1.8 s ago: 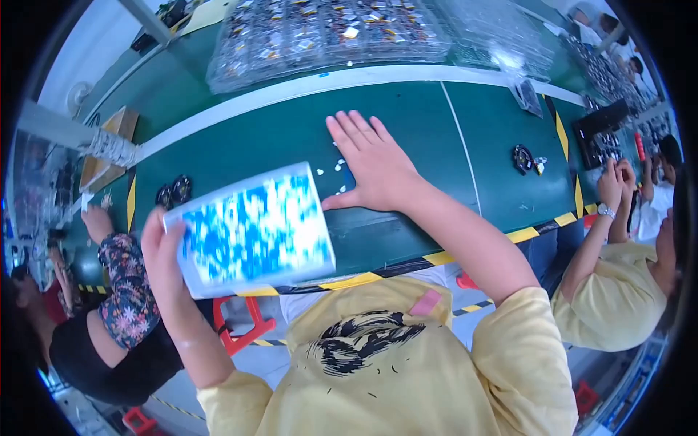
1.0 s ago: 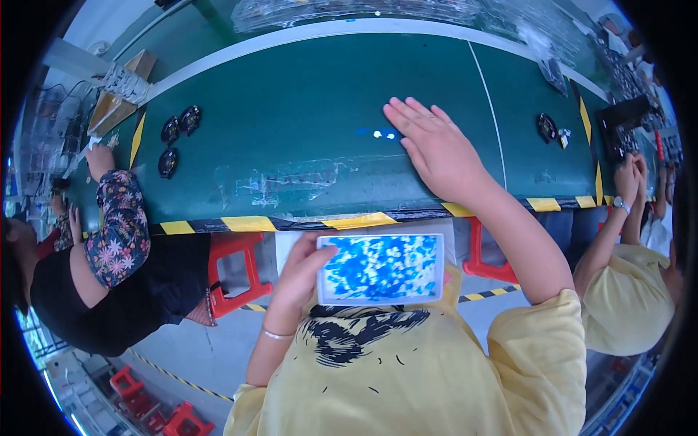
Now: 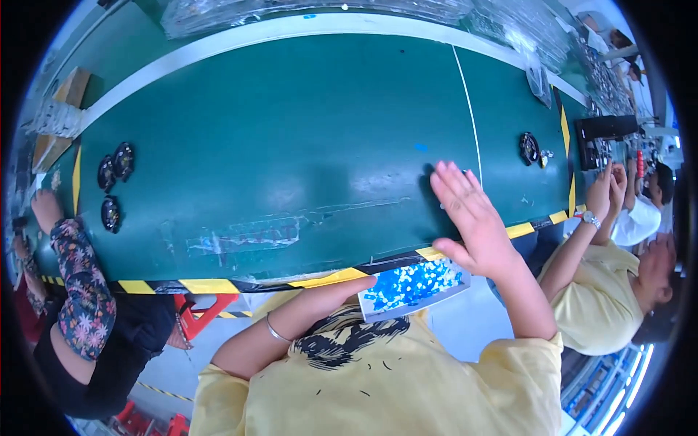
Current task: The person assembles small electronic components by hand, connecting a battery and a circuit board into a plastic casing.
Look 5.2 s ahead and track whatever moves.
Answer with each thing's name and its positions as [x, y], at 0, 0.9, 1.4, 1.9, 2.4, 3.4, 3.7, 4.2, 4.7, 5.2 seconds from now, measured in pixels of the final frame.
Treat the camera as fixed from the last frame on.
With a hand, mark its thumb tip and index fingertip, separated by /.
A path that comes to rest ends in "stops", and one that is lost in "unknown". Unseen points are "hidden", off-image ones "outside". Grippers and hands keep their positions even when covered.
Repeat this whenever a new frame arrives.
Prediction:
white box of blue and white film scraps: [414, 284] [440, 281] [461, 270] [464, 270] [463, 271] [457, 277] [461, 274] [447, 276] [447, 267] [441, 270]
loose blue and white film scraps: [442, 203] [474, 230] [487, 241] hidden hidden hidden hidden hidden hidden hidden
left hand: [373, 277]/[379, 267] [417, 269]/[430, 269] [436, 269]/[445, 260] [438, 269]/[448, 261] [440, 273]/[449, 263] [438, 274]/[447, 267] [437, 277]/[447, 272] [421, 276]/[430, 273] [417, 274]/[424, 272] [415, 272]/[423, 272]
right hand: [431, 246]/[435, 178] [460, 252]/[451, 214] [468, 283]/[478, 245] [470, 276]/[466, 257] [485, 271]/[480, 264] [517, 251]/[499, 259] [506, 265]/[497, 266] [479, 254]/[476, 268] [472, 254]/[468, 249] [476, 263]/[473, 255]

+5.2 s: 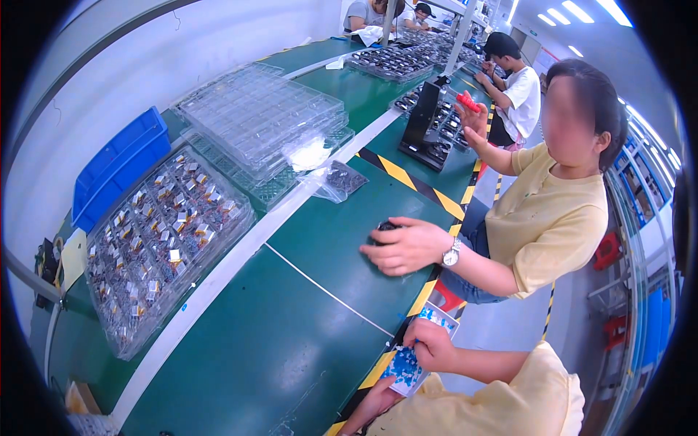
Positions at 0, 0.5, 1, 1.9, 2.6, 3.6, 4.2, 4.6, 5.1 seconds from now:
white box of blue and white film scraps: [412, 354] [420, 350] [424, 349] [422, 361] [429, 353] [432, 357] [425, 376] [385, 370] [402, 350]
left hand: [393, 375]/[404, 364] [396, 374]/[406, 362] [396, 375]/[404, 361] [398, 373]/[415, 365] [400, 373]/[418, 365] [409, 381]/[410, 356] [400, 407]/[394, 376] [373, 393]/[367, 371] [386, 381]/[381, 360]
right hand: [417, 342]/[407, 344] [400, 354]/[408, 356] [403, 367]/[409, 363] [412, 335]/[397, 316] [424, 360]/[409, 353] [458, 300]/[447, 323] [458, 326]/[455, 328] [389, 351]/[386, 346] [418, 354]/[412, 352]

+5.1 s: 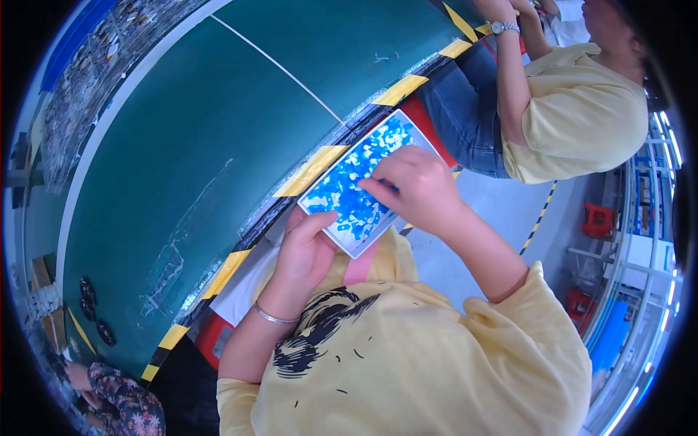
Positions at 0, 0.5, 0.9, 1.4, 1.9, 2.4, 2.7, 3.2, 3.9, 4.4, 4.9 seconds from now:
white box of blue and white film scraps: [365, 180] [385, 166] [385, 171] [276, 158] [109, 163] [98, 127] [95, 144] stops
left hand: [332, 213]/[333, 182] [354, 189]/[357, 163] [361, 196]/[362, 163] [249, 219]/[253, 152] [86, 199]/[83, 186] [99, 184]/[77, 169] [129, 168]/[102, 132] [142, 213]/[99, 165] [149, 226]/[105, 179] [136, 226]/[97, 183] [128, 196]/[92, 160]
right hand: [385, 183]/[376, 177] [418, 117]/[414, 110] [435, 148]/[422, 139] [413, 77]/[404, 52] [181, 4]/outside [126, 40]/[113, 37] [130, 101]/[134, 97] [128, 99]/[130, 97] [135, 97]/[136, 96] [131, 110]/[137, 105] [108, 161]/[108, 155]

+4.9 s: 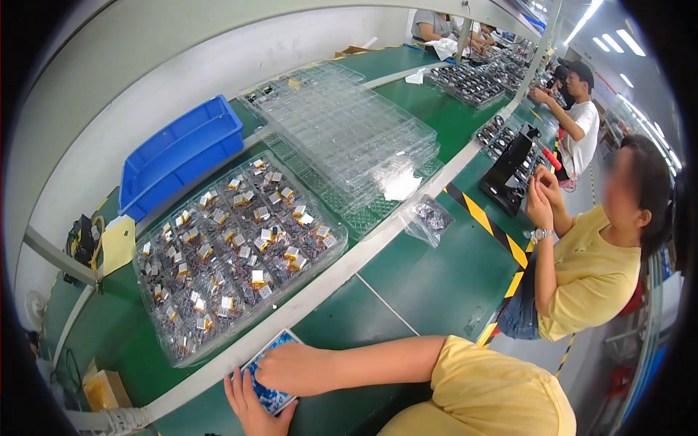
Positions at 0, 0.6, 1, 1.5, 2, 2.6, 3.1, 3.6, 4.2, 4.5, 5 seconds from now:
handful of batteries with circuit boards: hidden hidden hidden hidden [169, 274] [123, 288] [130, 282] [137, 276] [132, 267] [131, 263] [127, 255]
handful of batteries with circuit boards: hidden hidden hidden hidden hidden hidden hidden [198, 219] [391, 327] [395, 342] [392, 360]
left hand: [291, 400]/[250, 369] [295, 383]/[244, 354] [173, 310]/[149, 288] [184, 295]/[171, 273] [179, 287]/[174, 282] [114, 281]/[121, 277] [167, 292]/[154, 282] [145, 275]/[145, 279] [155, 261]/[141, 259] [152, 257]/[140, 252] [134, 252]/[137, 258]
right hand: [279, 381]/[276, 375] [296, 354]/[298, 346] [258, 246]/[253, 233] [206, 279]/[204, 273] [204, 277]/[197, 273] [195, 212]/[198, 208] [201, 247]/[191, 232] [196, 228]/[203, 219] [386, 331]/[390, 317] [386, 354]/[389, 325] [388, 367]/[383, 339]

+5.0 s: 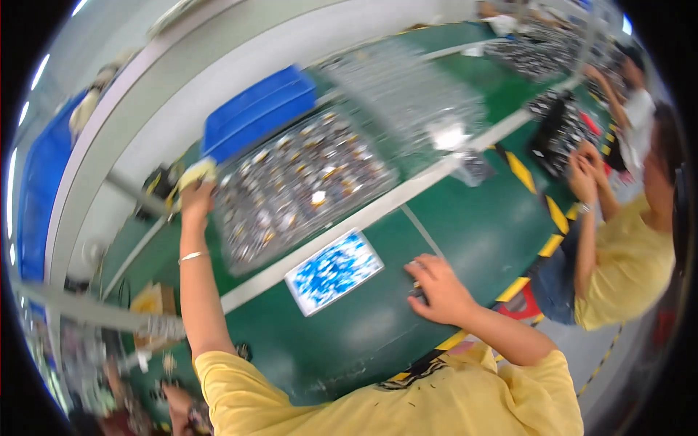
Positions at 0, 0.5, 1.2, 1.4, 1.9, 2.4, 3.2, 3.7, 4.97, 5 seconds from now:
handful of batteries with circuit boards: [203, 185] [383, 331] [374, 336] stops
handful of batteries with circuit boards: [418, 290] [391, 297] [394, 295] [395, 295] [389, 295] [387, 315] stops
small battery wired to a circuit board: hidden hidden hidden hidden [220, 191] [334, 327] [342, 312] [347, 306] [342, 321] [342, 321]
left hand: [210, 182]/[211, 188] [394, 347]/[382, 316] [236, 191]/[224, 192] [243, 193]/[234, 193] [213, 193]/[213, 196] [321, 330]/[321, 329] [341, 322]/[332, 319] [346, 315]/[350, 310] stops
right hand: [414, 298]/[412, 266] [394, 315]/[385, 281] [399, 306]/[392, 295] [400, 304]/[392, 293] [394, 304]/[387, 294] [383, 331]/[371, 292] [350, 309]/[345, 303] [352, 303]/[343, 302] [357, 285]/[349, 280] [357, 278]/[347, 272]

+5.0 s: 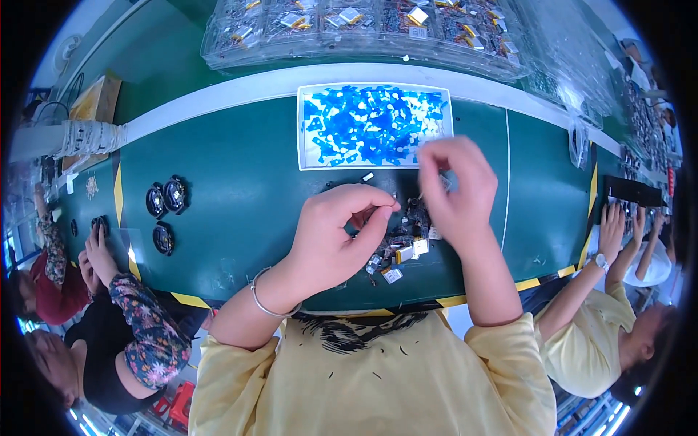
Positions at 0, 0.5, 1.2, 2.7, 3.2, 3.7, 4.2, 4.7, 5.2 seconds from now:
small battery wired to a circuit board: [364, 216] [383, 215] [426, 220] [445, 202] [434, 210] [435, 216] [428, 223] [432, 195] [425, 196]
round black plastic casing: [157, 201] [157, 201] [175, 135] [396, 186] [397, 195] [389, 203] [380, 206] [389, 206] [382, 204]
left hand: [383, 210]/[393, 205] [364, 244]/[375, 202] [188, 133]/[166, 116] [395, 185]/[400, 153] [388, 199]/[403, 171] [393, 200]/[404, 173] [392, 199]/[395, 193] [391, 194]/[402, 185] [389, 193]/[386, 194]
right hand: [420, 166]/[416, 151] [406, 216]/[406, 203] [408, 212]/[406, 208] [427, 197]/[440, 192] [420, 201]/[427, 193] [418, 205]/[428, 199] [409, 212]/[417, 209] [414, 201]/[420, 178] [412, 211]/[416, 183]

